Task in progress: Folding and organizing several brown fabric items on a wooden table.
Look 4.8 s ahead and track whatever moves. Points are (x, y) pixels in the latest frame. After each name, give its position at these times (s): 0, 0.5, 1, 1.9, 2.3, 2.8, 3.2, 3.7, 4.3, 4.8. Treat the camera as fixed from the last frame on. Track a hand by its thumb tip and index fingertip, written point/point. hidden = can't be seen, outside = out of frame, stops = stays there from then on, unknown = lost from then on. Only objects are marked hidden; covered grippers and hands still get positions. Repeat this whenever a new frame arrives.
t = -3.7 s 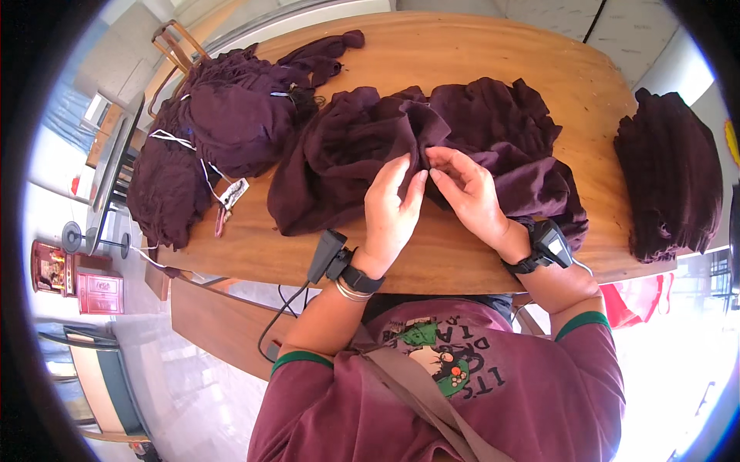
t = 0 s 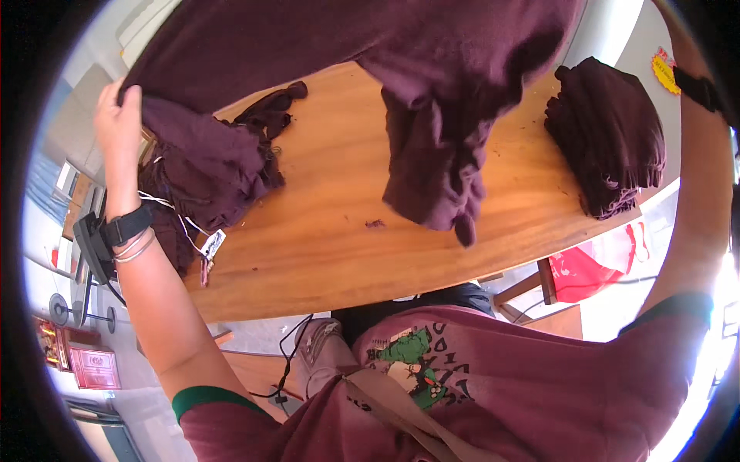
dark maroon long-sleeved garment with ruffled hem: (445, 64) (424, 87) (430, 23) (417, 175) (418, 172) (426, 178) (427, 176) (430, 176) (409, 191) (412, 197)
left hand: (129, 87)/(124, 77) (190, 79)/(191, 73) (209, 79)/(214, 56) (278, 237)/(274, 224) (279, 237)/(278, 224) (315, 239)/(315, 218) (459, 254)/(466, 243) (457, 250)/(461, 240) (401, 253)/(409, 241) (371, 193)/(362, 177)

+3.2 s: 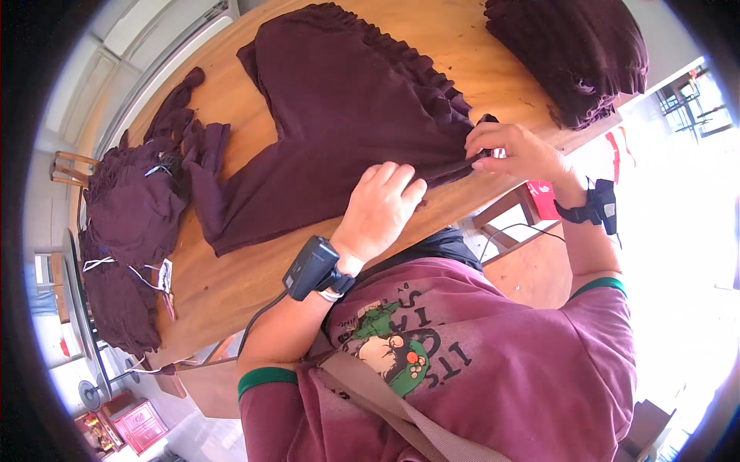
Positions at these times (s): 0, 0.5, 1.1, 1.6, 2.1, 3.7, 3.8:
dark maroon long-sleeved garment with ruffled hem: (347, 121) (352, 121) (330, 146) (339, 150) (343, 145) (336, 150) (337, 151)
left hand: (411, 205)/(415, 191) (407, 202)/(408, 189) (342, 221)/(346, 206) (288, 163)/(272, 149) (292, 187)/(281, 189) (278, 101)/(269, 98) (286, 102)/(279, 99)
right hand: (483, 170)/(472, 161) (495, 163)/(492, 155) (323, 136)/(310, 108) (293, 106)/(291, 75) (303, 89)/(306, 63) (294, 76)/(294, 68) (293, 74)/(295, 66)

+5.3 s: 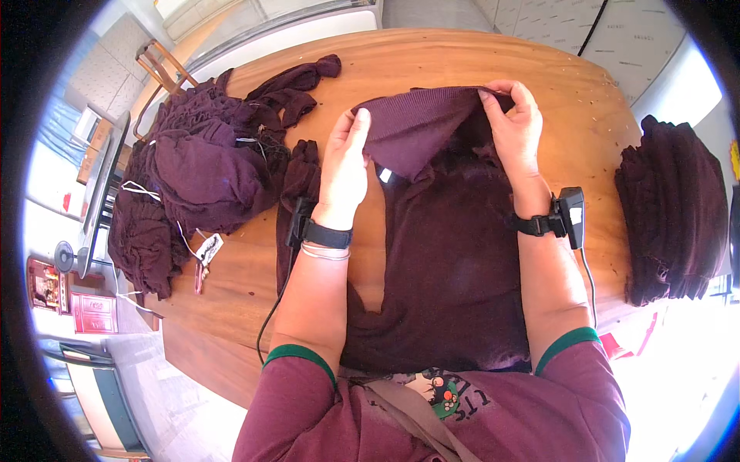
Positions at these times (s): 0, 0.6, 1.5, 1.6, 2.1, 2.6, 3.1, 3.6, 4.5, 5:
dark maroon long-sleeved garment with ruffled hem: (449, 248) (454, 244) (453, 259) (453, 260) (457, 265) (459, 270) (455, 276) stops
left hand: (358, 112)/(368, 110) (321, 118)/(333, 115) (409, 136)/(404, 134) (397, 129)/(395, 133) (407, 171)/(387, 161) (416, 166)/(421, 157) (435, 219)/(422, 210) (414, 152)/(428, 145) (403, 131)/(398, 119) (408, 133)/(399, 120)
right hand: (480, 97)/(486, 93) (490, 121)/(494, 110) (422, 147)/(425, 139) (420, 154)/(423, 147) (503, 120)/(511, 128) (477, 141)/(477, 136) (456, 149)/(448, 147) (516, 143)/(493, 143) (449, 145)/(440, 141) (440, 162)/(437, 156)

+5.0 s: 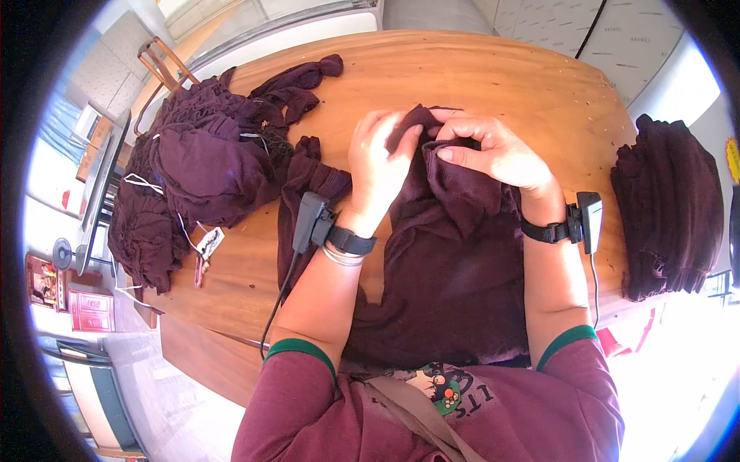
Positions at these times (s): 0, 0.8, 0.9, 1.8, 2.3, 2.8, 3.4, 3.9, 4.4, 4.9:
dark maroon long-sleeved garment with ruffled hem: (453, 266) (456, 267) (456, 267) (453, 268) (451, 268) (451, 269) (448, 270) (449, 270) (449, 270) (480, 271)
left hand: (407, 129)/(399, 116) (401, 127)/(398, 114) (402, 126)/(399, 114) (418, 133)/(420, 119) (406, 126)/(421, 125) (397, 123)/(399, 114) (410, 129)/(416, 118) (419, 137)/(411, 118) (415, 133)/(404, 111) (427, 276)/(423, 217)
right hand: (439, 156)/(436, 150) (455, 142)/(456, 127) (455, 134)/(454, 116) (442, 129)/(438, 114) (439, 133)/(437, 119) (440, 130)/(435, 117) (436, 124)/(436, 114) (439, 121)/(440, 107) (437, 125)/(440, 111) (560, 38)/(555, 35)

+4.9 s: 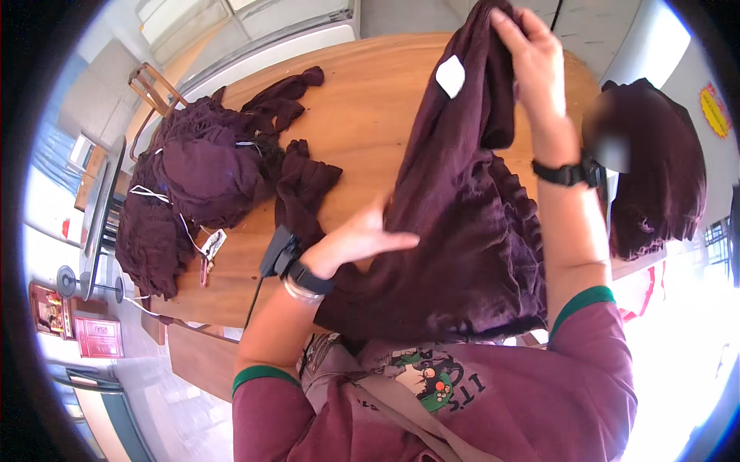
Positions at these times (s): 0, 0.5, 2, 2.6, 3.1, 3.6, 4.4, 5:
dark maroon long-sleeved garment with ruffled hem: (457, 231) (463, 112) (456, 137) (436, 167) (428, 155) (429, 155) (418, 175) (410, 170)
left hand: (413, 245)/(405, 195) (275, 160)/(272, 145) (328, 117)/(317, 103) (390, 242)/(397, 232) (345, 137)/(343, 135) (330, 124)/(331, 121) (372, 230)/(371, 222) (437, 257)/(441, 222)

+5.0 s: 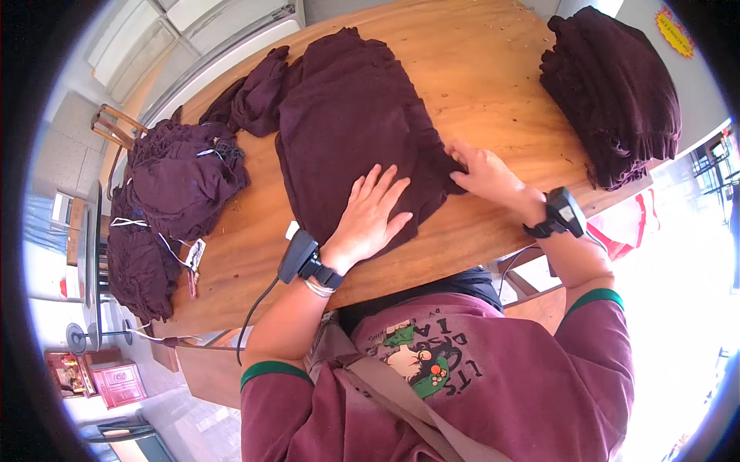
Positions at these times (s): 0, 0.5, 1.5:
dark maroon long-sleeved garment with ruffled hem: (358, 139) (343, 142) (335, 144)
left hand: (404, 218)/(400, 182) (405, 172)/(398, 141) (388, 136)/(376, 113)
right hand: (450, 174)/(447, 152) (396, 169)/(402, 132) (366, 126)/(386, 89)

